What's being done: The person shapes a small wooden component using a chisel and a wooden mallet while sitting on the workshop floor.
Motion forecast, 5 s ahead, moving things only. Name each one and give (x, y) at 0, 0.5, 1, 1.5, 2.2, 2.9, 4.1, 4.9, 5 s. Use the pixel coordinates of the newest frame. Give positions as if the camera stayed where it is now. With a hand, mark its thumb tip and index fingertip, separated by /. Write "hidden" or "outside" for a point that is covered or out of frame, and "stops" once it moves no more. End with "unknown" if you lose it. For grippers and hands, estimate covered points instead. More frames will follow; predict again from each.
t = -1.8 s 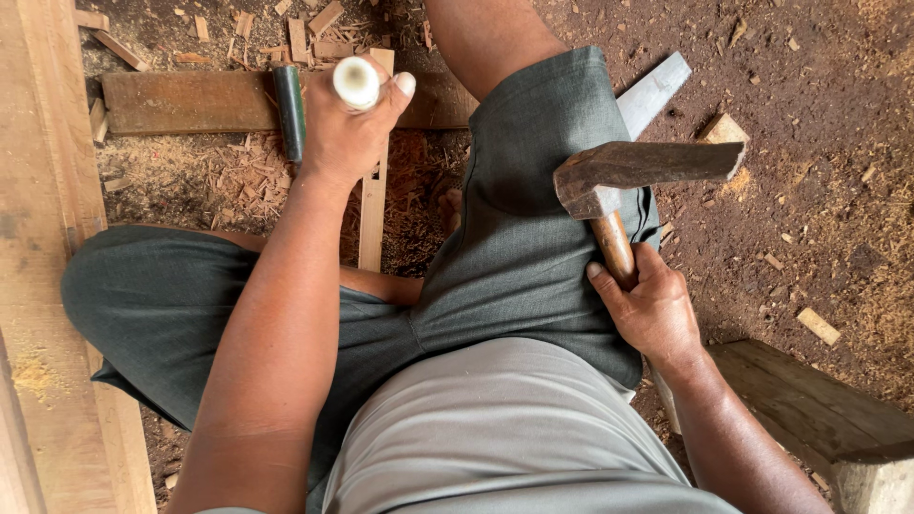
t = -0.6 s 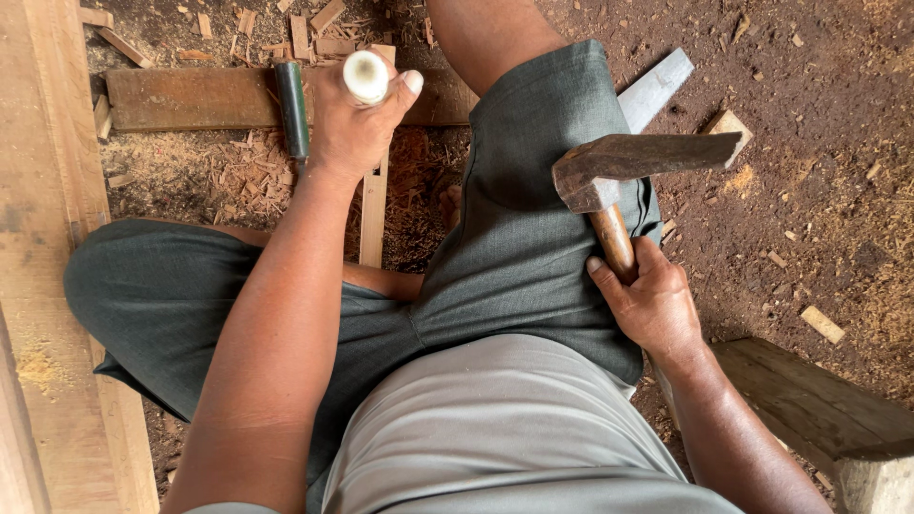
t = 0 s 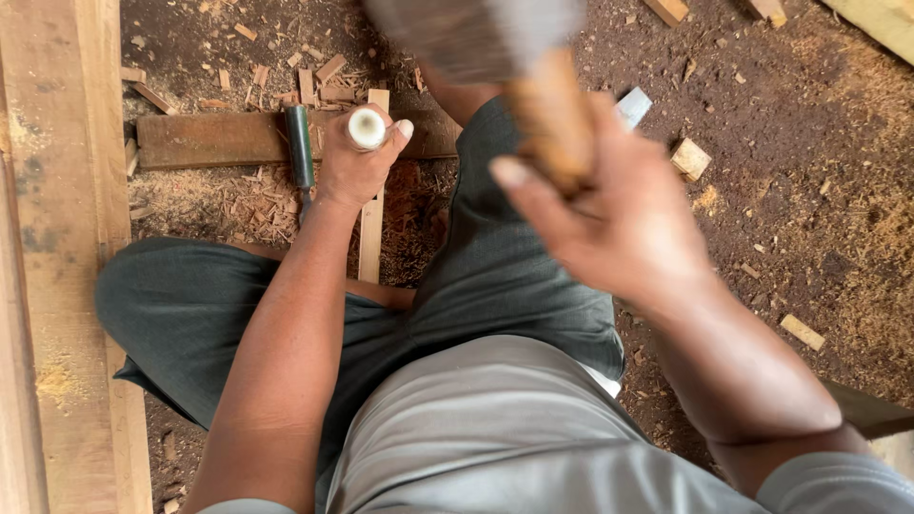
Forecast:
white-handled chisel: (367, 130) (376, 123) (327, 121) (253, 118) (325, 213) (352, 203) hidden hidden hidden
adze hammer with wooden handle: (528, 71) (483, 78) (433, 149) (600, 173) (616, 174) (630, 176) (395, 152) (393, 155) (402, 144)
left hand: (408, 126)/(393, 140) (415, 126)/(405, 134) (411, 138)/(407, 132) (321, 99)/(325, 98) (360, 176)/(349, 197) (385, 177)/(372, 192) (390, 137)/(376, 124) (394, 129)/(385, 113) (403, 130)/(392, 113)
right hand: (515, 179)/(556, 146) (502, 193)/(537, 172) (469, 220)/(489, 202) (583, 233)/(613, 235) (592, 226)/(617, 237) (601, 223)/(621, 234) (450, 195)/(469, 180) (445, 202)/(459, 182) (449, 214)/(475, 197)

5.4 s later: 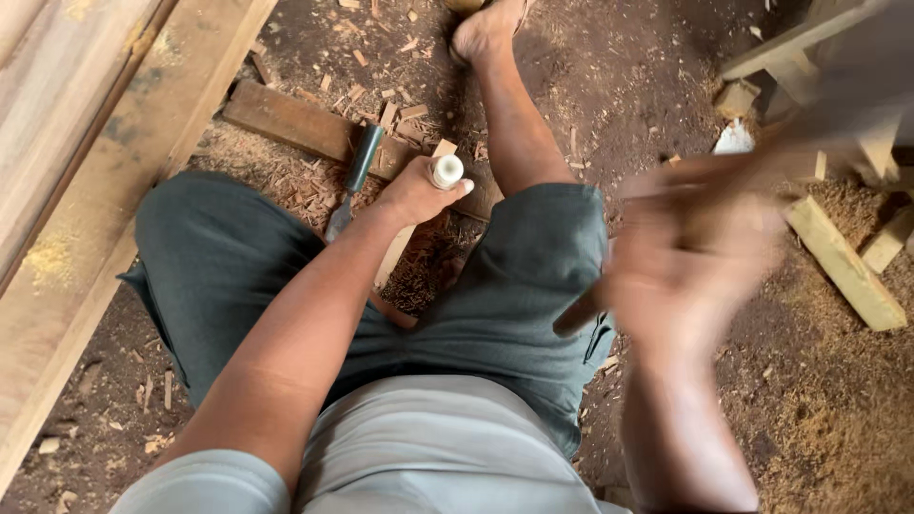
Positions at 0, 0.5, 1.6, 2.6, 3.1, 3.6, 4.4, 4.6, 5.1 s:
white-handled chisel: (446, 171) (448, 173) (433, 172) (447, 141) (406, 219) (417, 225) (419, 227) (422, 216) (424, 147)
adze hammer with wooden handle: (728, 186) (684, 133) (551, 249) (573, 253) (559, 241) (551, 245) (549, 244) (548, 240) (546, 162)
left hand: (468, 189)/(455, 187) (470, 190)/(459, 190) (457, 168)/(440, 187) (468, 163)/(448, 170) (438, 203)/(416, 212) (450, 212)/(433, 221) (450, 215)/(438, 216) (456, 201)/(438, 203) (459, 152)/(442, 160)
right hand: (660, 194)/(645, 213) (599, 229)/(619, 210) (542, 302)/(566, 309) (556, 294)/(568, 293) (547, 291)/(559, 287) (543, 293)/(559, 294) (542, 292)/(559, 292) (539, 285)/(561, 291) (535, 225)/(565, 213)

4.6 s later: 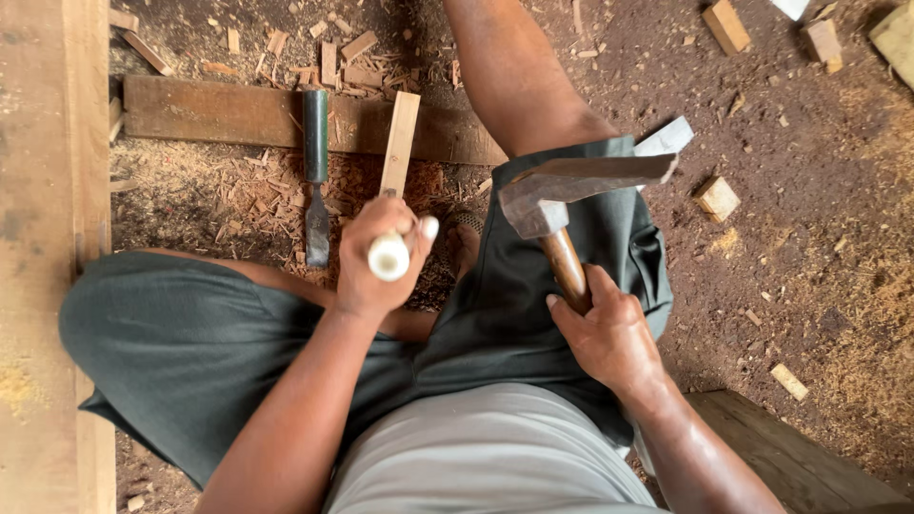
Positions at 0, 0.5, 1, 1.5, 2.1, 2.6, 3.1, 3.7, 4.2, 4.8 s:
white-handled chisel: (388, 254) (372, 151) (379, 142) (378, 150) hidden hidden (397, 158) (390, 159) (385, 228) (388, 121)
adze hammer with wooden handle: (556, 233) (539, 195) (639, 159) (433, 192) (427, 187) (434, 188) (646, 186) (480, 185) (595, 207) (635, 200)
left hand: (429, 221)/(406, 234) (419, 146)/(401, 159) (426, 147)/(410, 154) (427, 154)/(420, 146) (430, 149)/(420, 134) (439, 162)/(421, 140) (437, 171)/(417, 169) (431, 169)/(418, 168) (427, 202)/(401, 214) (418, 108)/(395, 121)
right hand: (551, 296)/(579, 297) (535, 284)/(575, 253) (568, 313)/(612, 297) (487, 269)/(504, 255) (486, 261)/(498, 234) (504, 234)/(511, 218) (571, 275)/(593, 264) (520, 251)/(541, 227) (592, 268)/(611, 253) (615, 253)/(624, 248)

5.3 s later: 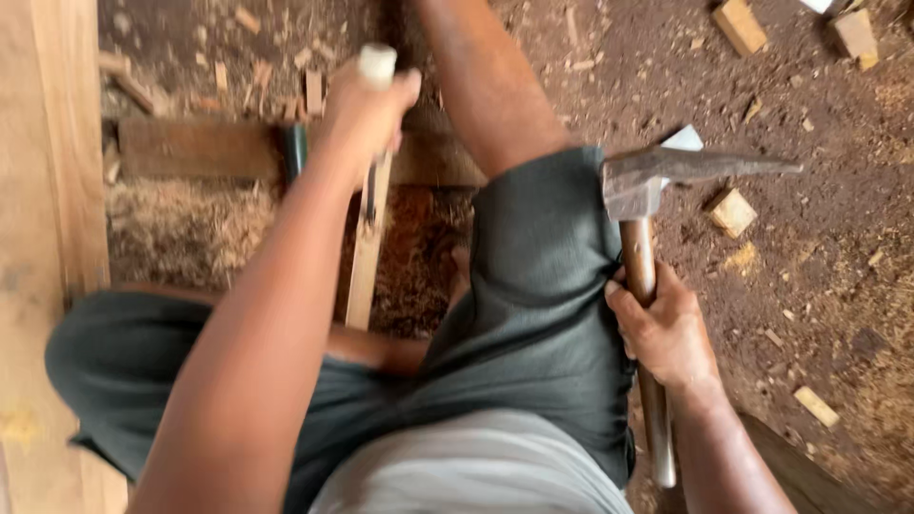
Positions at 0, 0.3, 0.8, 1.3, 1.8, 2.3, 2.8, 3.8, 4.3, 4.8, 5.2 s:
white-handled chisel: (376, 79) (310, 371) (325, 302) (350, 290) (349, 288) (348, 289) (357, 296) (356, 206) (358, 213) (363, 206) hidden
adze hammer with wooden handle: (637, 228) (637, 216) (646, 214) (651, 216) (653, 216) (653, 219) (588, 258) (401, 237) (401, 241) (399, 241) (395, 247)
left hand: (413, 90)/(397, 88) (345, 302)/(327, 327) (364, 261)/(351, 272) (400, 274)/(379, 286) (400, 274)/(380, 285) (402, 273)/(379, 284) (407, 259)/(388, 269) (391, 179)/(350, 137) (396, 182)/(355, 136) (393, 187)/(371, 166) (392, 188)/(371, 154)
right hand: (611, 283)/(621, 279) (609, 277)/(619, 268) (617, 268)/(627, 263) (624, 272)/(632, 268) (625, 274)/(632, 267) (626, 277)/(632, 271) (577, 305)/(591, 306) (509, 311)/(524, 290) (499, 314)/(519, 291) (502, 315)/(517, 291) (486, 294)/(488, 267)

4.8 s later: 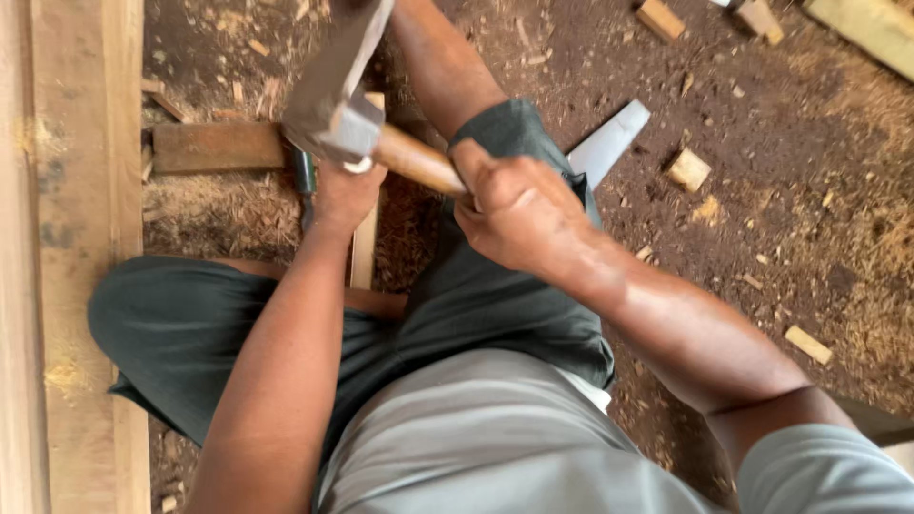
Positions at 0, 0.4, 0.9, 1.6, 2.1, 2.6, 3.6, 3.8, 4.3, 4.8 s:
white-handled chisel: (357, 164) hidden hidden (348, 199) (264, 202) (298, 190) (270, 208) stops
adze hammer with wooden handle: (376, 141) (377, 162) (386, 159) (586, 183) (607, 176) (618, 169) (581, 160) (578, 160) (587, 161) (586, 158)
left hand: (383, 158)/(364, 146) (382, 161)/(364, 137) (381, 168)/(358, 143) (386, 156)/(365, 184) (292, 132)/(283, 162) (320, 133)/(315, 167) (335, 168)/(282, 140) (357, 186)/(311, 164) (266, 139)/(267, 159) (342, 171)/(325, 183)
right hand: (464, 202)/(472, 177) (455, 200)/(452, 173) (467, 210)/(459, 180) (575, 239)/(582, 226) (586, 231)/(596, 215) (592, 228)/(604, 212) (566, 212)/(576, 201) stops

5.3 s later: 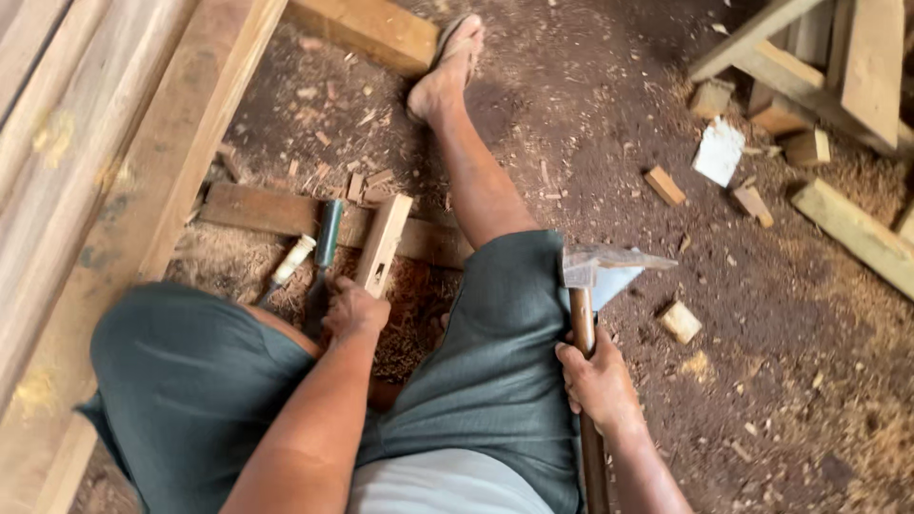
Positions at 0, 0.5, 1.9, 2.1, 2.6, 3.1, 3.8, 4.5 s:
white-handled chisel: (288, 267) (288, 267) (334, 300) (321, 196) (334, 229) (352, 224) (363, 227) (394, 226)
adze hammer with wooden handle: (581, 307) (594, 317) (615, 365) (598, 290) (582, 295) stops
pale wooden strip with mortise: (380, 257) (383, 286) (374, 272) stops
left hand: (377, 300)/(335, 279) (371, 305)/(327, 316) (343, 301)/(327, 301) (339, 199)/(301, 187) (357, 200)/(354, 217) (387, 212)/(374, 224) (399, 218)/(388, 236) (426, 224)/(415, 236)
right hand: (560, 346)/(570, 340) (575, 355)/(580, 346) (499, 104)/(492, 112) (569, 292)/(575, 288) (565, 331)/(576, 328) stops

